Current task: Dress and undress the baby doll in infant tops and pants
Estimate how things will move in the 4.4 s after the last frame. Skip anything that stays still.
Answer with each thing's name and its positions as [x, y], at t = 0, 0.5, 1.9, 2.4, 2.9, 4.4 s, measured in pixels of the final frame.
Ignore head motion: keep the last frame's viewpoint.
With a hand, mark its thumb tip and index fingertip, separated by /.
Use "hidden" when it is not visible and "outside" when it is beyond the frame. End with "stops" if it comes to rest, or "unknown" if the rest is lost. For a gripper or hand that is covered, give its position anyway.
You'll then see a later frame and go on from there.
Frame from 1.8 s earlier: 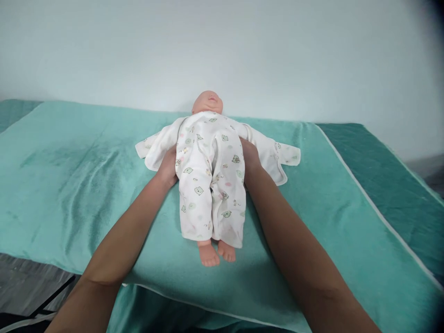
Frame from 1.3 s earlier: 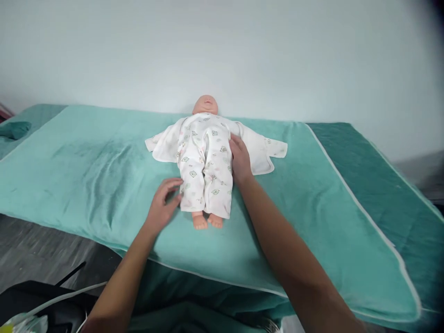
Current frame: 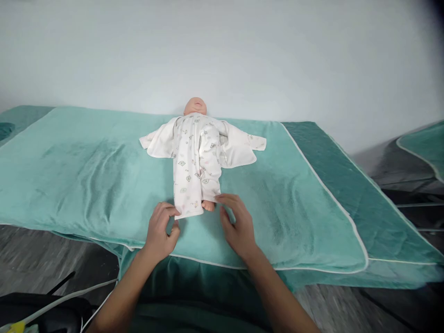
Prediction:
left hand: [174, 219]/[180, 217] [197, 207]/[210, 194] unknown
right hand: [220, 209]/[213, 203] [216, 197]/[214, 200] [390, 168]/[304, 132] unknown

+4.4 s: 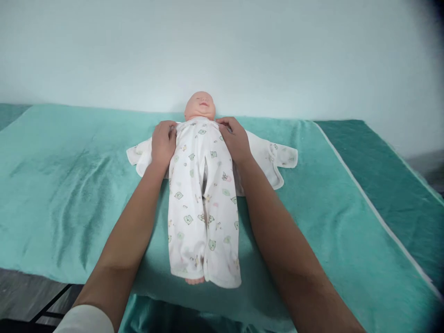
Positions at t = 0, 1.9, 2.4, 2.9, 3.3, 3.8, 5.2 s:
white printed infant top: [253, 151] [251, 156] [248, 158] [250, 159] [251, 163] [248, 162] [209, 145]
left hand: [174, 131]/[178, 127] [189, 172]/[193, 175] [185, 178]/[177, 183] [169, 196]/[171, 203] [166, 201]/[168, 208] [146, 180]/[147, 174] [200, 280]/[201, 265]

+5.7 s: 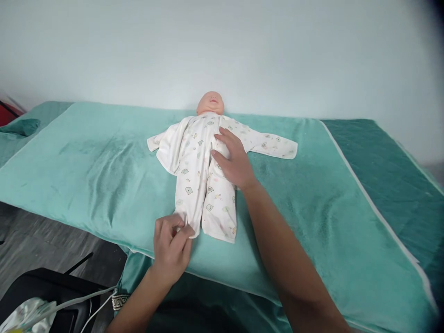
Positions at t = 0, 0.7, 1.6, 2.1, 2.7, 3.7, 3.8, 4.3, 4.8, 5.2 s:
white printed infant top: [214, 132] [212, 135] [209, 139] [209, 140] [211, 139] [211, 146] stops
white printed infant pants: [206, 190] [207, 192] [207, 200] stops
left hand: [184, 230]/[196, 232] [208, 234]/[218, 228] [168, 152]/[167, 151] [171, 148]/[170, 151] [210, 169]/[210, 176] [205, 115]/[206, 116] [204, 115]/[205, 117] [211, 111]/[213, 111] stops
right hand: [212, 151]/[212, 137] [212, 151]/[212, 138] [217, 147]/[214, 138] [212, 150]/[212, 134] [220, 141]/[216, 132] [223, 122]/[225, 126] [224, 118]/[225, 123] [214, 110]/[214, 113] [215, 112]/[214, 113] [214, 117]/[210, 119]

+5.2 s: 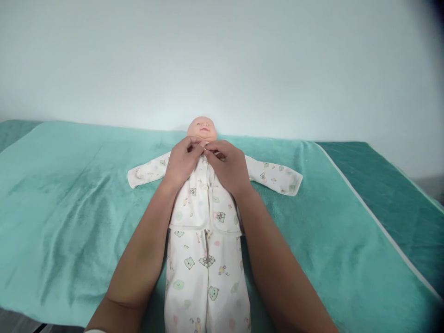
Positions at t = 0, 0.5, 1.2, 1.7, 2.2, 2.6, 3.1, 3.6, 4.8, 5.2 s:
left hand: [204, 144]/[206, 146] [200, 147]/[205, 145] [199, 151]/[208, 149] [201, 156]/[207, 151] [207, 166]/[206, 166] [209, 163]/[206, 166] [208, 162]/[207, 168] [205, 170]/[206, 172] [207, 193]/[203, 195] [211, 194]/[206, 197]
right hand: [208, 152]/[204, 155] [208, 155]/[201, 157] [214, 158]/[210, 159] [212, 174]/[212, 172] [214, 167]/[212, 169] [214, 167]/[211, 164] [207, 174]/[209, 167] [206, 178]/[207, 168] [211, 188]/[221, 200] [210, 184]/[223, 196]

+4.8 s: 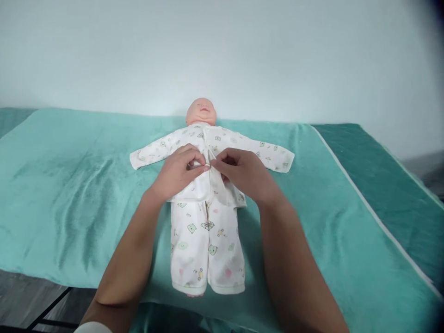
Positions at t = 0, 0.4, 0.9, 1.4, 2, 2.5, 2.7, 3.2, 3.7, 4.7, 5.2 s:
left hand: [207, 167]/[204, 169] [211, 165]/[207, 169] [213, 165]/[207, 170] [211, 165]/[208, 173] [206, 170]/[208, 170] [204, 170]/[206, 173] [206, 166]/[205, 171] [212, 164]/[211, 170] [203, 162]/[205, 168] [207, 140]/[209, 126] [207, 141]/[211, 128]
right hand: [211, 162]/[221, 172] [210, 155]/[222, 168] [212, 157]/[216, 171] [206, 172]/[214, 166] [216, 169]/[221, 164] [213, 167]/[222, 162] [214, 165]/[223, 163] [216, 162]/[226, 156] [214, 160]/[224, 159] [207, 144]/[205, 131] [208, 137]/[202, 128]

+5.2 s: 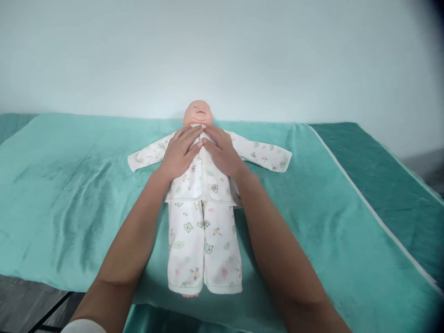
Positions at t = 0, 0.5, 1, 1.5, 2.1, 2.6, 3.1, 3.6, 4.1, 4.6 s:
white printed infant pants: [204, 244] [204, 244] [204, 244] [204, 244] [204, 244] [201, 241] [200, 234] [200, 239] stops
left hand: [203, 143]/[207, 130] [160, 160]/[158, 144] [131, 167]/[132, 155] [126, 167]/[129, 151] [136, 179]/[135, 165] [189, 290]/[188, 264] [181, 285]/[194, 285] [188, 292]/[187, 281] [163, 194]/[169, 185] [163, 178]/[168, 175]
right hand: [203, 139]/[198, 130] [247, 156]/[252, 143] [274, 162]/[279, 159] [280, 152]/[288, 141] [237, 187]/[236, 174] [220, 280]/[227, 263] [226, 282]/[234, 298] [220, 285]/[219, 287] [213, 174]/[218, 151] [227, 170]/[229, 158]

